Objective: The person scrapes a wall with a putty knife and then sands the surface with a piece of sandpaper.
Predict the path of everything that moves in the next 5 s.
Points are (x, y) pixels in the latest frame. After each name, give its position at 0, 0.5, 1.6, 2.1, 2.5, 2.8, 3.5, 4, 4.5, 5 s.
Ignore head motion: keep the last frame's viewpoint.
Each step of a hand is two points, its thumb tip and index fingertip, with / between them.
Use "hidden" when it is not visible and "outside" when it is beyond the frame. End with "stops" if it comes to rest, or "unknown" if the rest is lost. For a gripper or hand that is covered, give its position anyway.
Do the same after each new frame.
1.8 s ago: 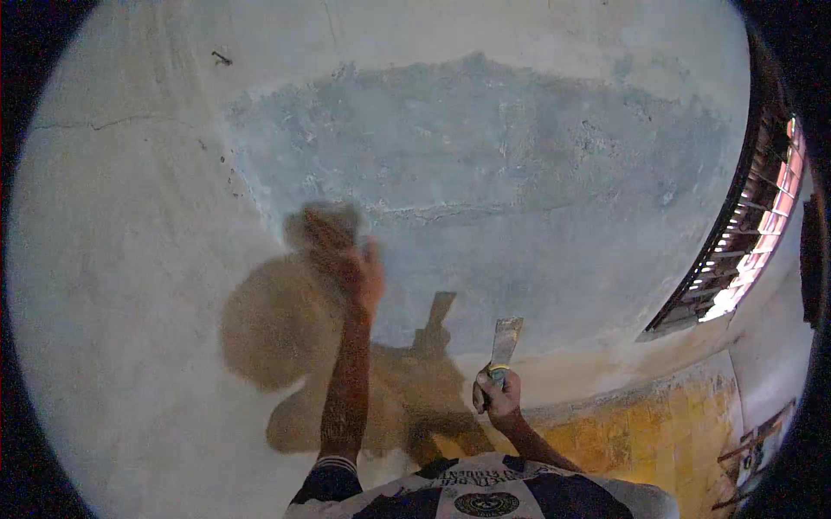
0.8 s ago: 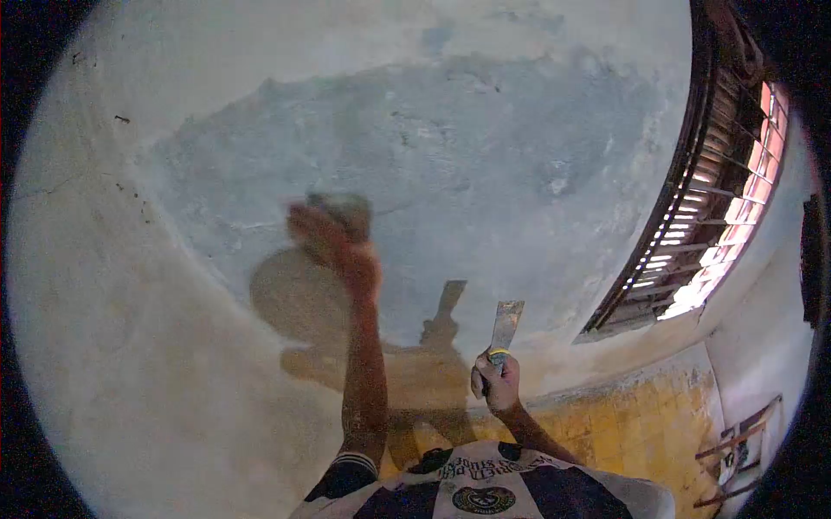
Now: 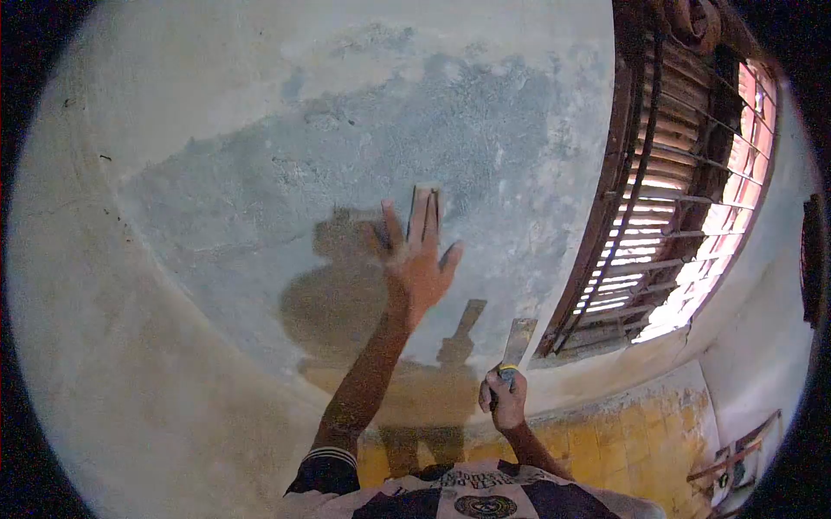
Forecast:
metal putty knife with blue and yellow handle: (512, 359) (522, 358) (541, 358) (480, 354) (420, 351) (392, 347) (306, 354) (283, 361) (276, 366) (292, 369)
folded piece of sandpaper: (425, 208) (381, 146) (374, 232) (377, 248) (297, 258) (237, 246) (234, 267) (197, 273) (189, 276) (216, 286)
left hand: (452, 242)/(422, 195) (431, 180)/(399, 136) (438, 244)/(403, 208) (418, 283)/(379, 244) (342, 272)/(305, 247) (271, 256)/(233, 241) (269, 289)/(236, 260) (232, 283)/(212, 272) (213, 282)/(195, 266) (241, 295)/(218, 279)
right hand: (489, 376)/(491, 383) (501, 371)/(502, 377) (520, 371)/(520, 376) (460, 374)/(460, 374) (402, 371)/(406, 377) (373, 366)/(379, 371) (292, 371)/(295, 377) (271, 375)/(275, 382) (264, 381)/(269, 385) (278, 384)/(283, 389)

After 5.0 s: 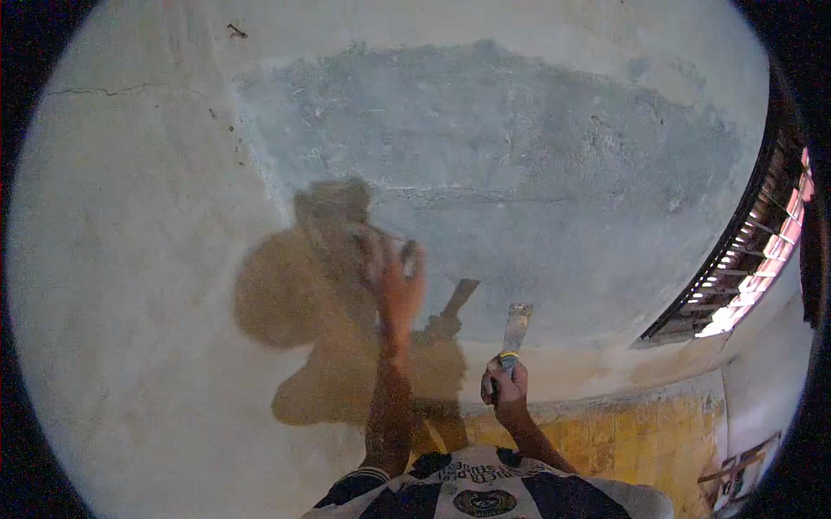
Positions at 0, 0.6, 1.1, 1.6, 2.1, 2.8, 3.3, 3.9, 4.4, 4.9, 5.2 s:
metal putty knife with blue and yellow handle: (512, 345) (534, 325) (514, 322) (458, 319) (441, 329) (456, 343) (496, 339) (576, 329) (622, 333) (636, 334) (634, 331)
folded piece of sandpaper: (378, 241) (392, 234) (376, 222) (352, 211) (313, 211) (371, 201) (364, 192) (511, 218) (515, 195) (542, 172) (528, 200)
left hand: (420, 255)/(380, 233) (428, 251)/(400, 232) (423, 242)/(399, 214) (380, 234)/(349, 209) (339, 233)/(320, 210) (384, 226)/(355, 196) (404, 224)/(377, 196) (526, 252)/(503, 209) (578, 248)/(551, 207) (605, 233)/(579, 192) (568, 233)/(539, 198)
right hand: (491, 364)/(492, 370) (514, 343)/(515, 349) (493, 340)/(497, 347) (438, 336)/(444, 344) (417, 344)/(420, 351) (433, 354)/(432, 362) (470, 351)/(472, 357) (555, 341)/(555, 347) (604, 345)/(603, 352) (619, 344)/(617, 353) (617, 342)/(615, 352)

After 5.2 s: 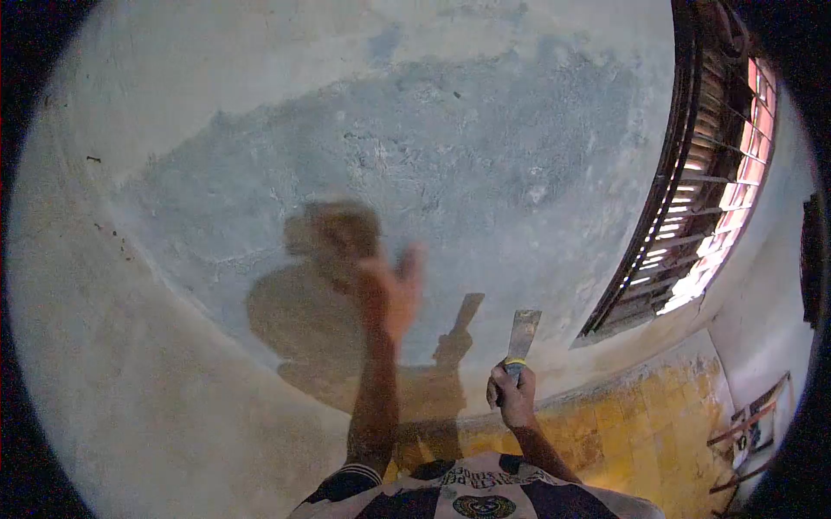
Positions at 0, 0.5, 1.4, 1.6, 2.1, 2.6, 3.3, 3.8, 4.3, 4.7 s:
metal putty knife with blue and yellow handle: (518, 353) (508, 355) (458, 365) (444, 377) (456, 379) (546, 357) (631, 320) (649, 308) (648, 307) (634, 309)
folded piece of sandpaper: (345, 236) (287, 234) (269, 239) (303, 252) (295, 242) (331, 197) (490, 165) (613, 176) (472, 165) (541, 163)
left hand: (403, 258)/(360, 229) (343, 241)/(301, 225) (317, 264)/(280, 241) (348, 295)/(312, 256) (331, 262)/(299, 235) (392, 232)/(365, 209) (526, 206)/(513, 185) (623, 213)/(621, 172) (533, 208)/(513, 177) (568, 204)/(555, 172)
right hand: (493, 369)/(496, 379) (487, 374)/(488, 380) (434, 384)/(437, 389) (423, 395)/(426, 400) (431, 396)/(436, 403) (522, 375)/(523, 383) (616, 335)/(615, 343) (637, 322)/(636, 333) (638, 322)/(635, 330) (622, 326)/(620, 331)

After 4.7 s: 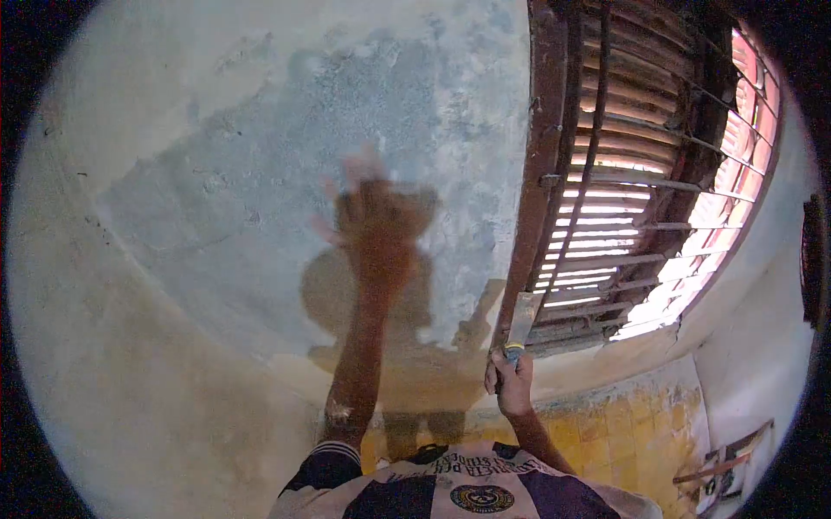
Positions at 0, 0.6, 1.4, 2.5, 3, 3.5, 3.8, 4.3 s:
metal putty knife with blue and yellow handle: (517, 337) (502, 342) (405, 337) (289, 334) (268, 340) (261, 329) (264, 319) (267, 321)
folded piece of sandpaper: (364, 173) (323, 175) (238, 229) (206, 257) (200, 259) (202, 263) (195, 260) (202, 264)
left hand: (405, 214)/(381, 180) (362, 209)/(331, 174) (291, 242)/(269, 220) (234, 278)/(206, 251) (223, 290)/(201, 258) (225, 291)/(203, 263) (220, 281)/(193, 253) (225, 281)/(202, 255)
right hand: (494, 355)/(494, 360) (479, 360)/(481, 363) (382, 354)/(386, 355) (279, 357)/(290, 345) (259, 360)/(270, 351) (254, 350)/(263, 339) (258, 342)/(262, 332) (262, 341)/(268, 335)

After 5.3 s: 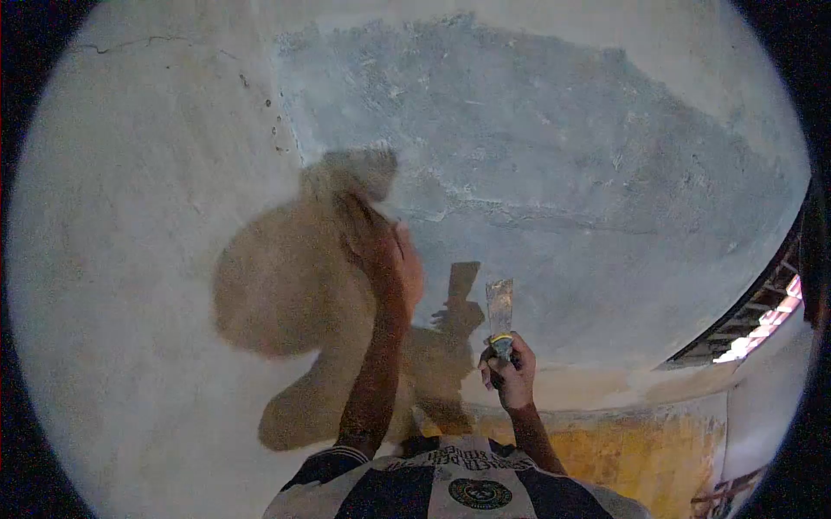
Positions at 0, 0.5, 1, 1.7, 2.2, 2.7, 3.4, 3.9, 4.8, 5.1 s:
metal putty knife with blue and yellow handle: (501, 330) (478, 337) (478, 348) (511, 355) (560, 353) (625, 355) (671, 367) (654, 366) (649, 362) (661, 360)
folded piece of sandpaper: (360, 211) (360, 227) (355, 189) (428, 240) (485, 222) (543, 205) (573, 205) (554, 197) (517, 204) (584, 236)
left hand: (403, 231)/(366, 205) (403, 236)/(374, 214) (411, 223)/(372, 193) (477, 276)/(437, 239) (538, 260)/(496, 218) (595, 251)/(562, 207) (600, 235)/(589, 199) (589, 232)/(582, 195) (556, 241)/(524, 203) (600, 275)/(584, 233)
right hand: (493, 355)/(491, 343) (467, 363)/(466, 350) (466, 374)/(466, 358) (500, 380)/(500, 369) (552, 380)/(551, 366) (616, 380)/(616, 366) (664, 388)/(662, 376) (646, 390)/(645, 378) (639, 387)/(636, 373) (650, 382)/(648, 371)

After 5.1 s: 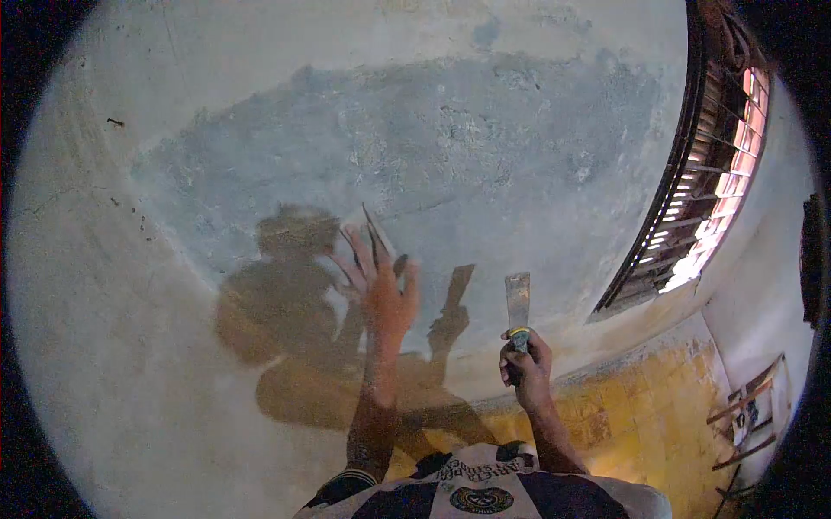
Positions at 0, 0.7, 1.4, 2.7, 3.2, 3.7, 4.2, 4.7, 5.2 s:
metal putty knife with blue and yellow handle: (519, 324) (584, 306) (643, 287) (652, 279) (645, 282) (640, 285) (629, 286) (623, 284) (590, 290)
folded piece of sandpaper: (370, 234) (419, 211) (444, 194) (490, 179) (507, 157) (548, 168) (586, 189) (577, 190) (464, 224)
left hand: (405, 263)/(368, 231) (472, 233)/(433, 207) (526, 228)/(500, 207) (539, 226)/(516, 195) (556, 175)/(507, 164) (575, 176)/(538, 160) (604, 215)/(593, 186) (604, 223)/(581, 188) (507, 238)/(473, 212)
right hand: (512, 350)/(507, 339) (582, 332)/(575, 322) (642, 308)/(637, 297) (652, 299)/(649, 292) (645, 302)/(642, 293) (642, 302)/(636, 296) (630, 305)/(626, 297) (625, 305)/(620, 298) (590, 313)/(583, 304)

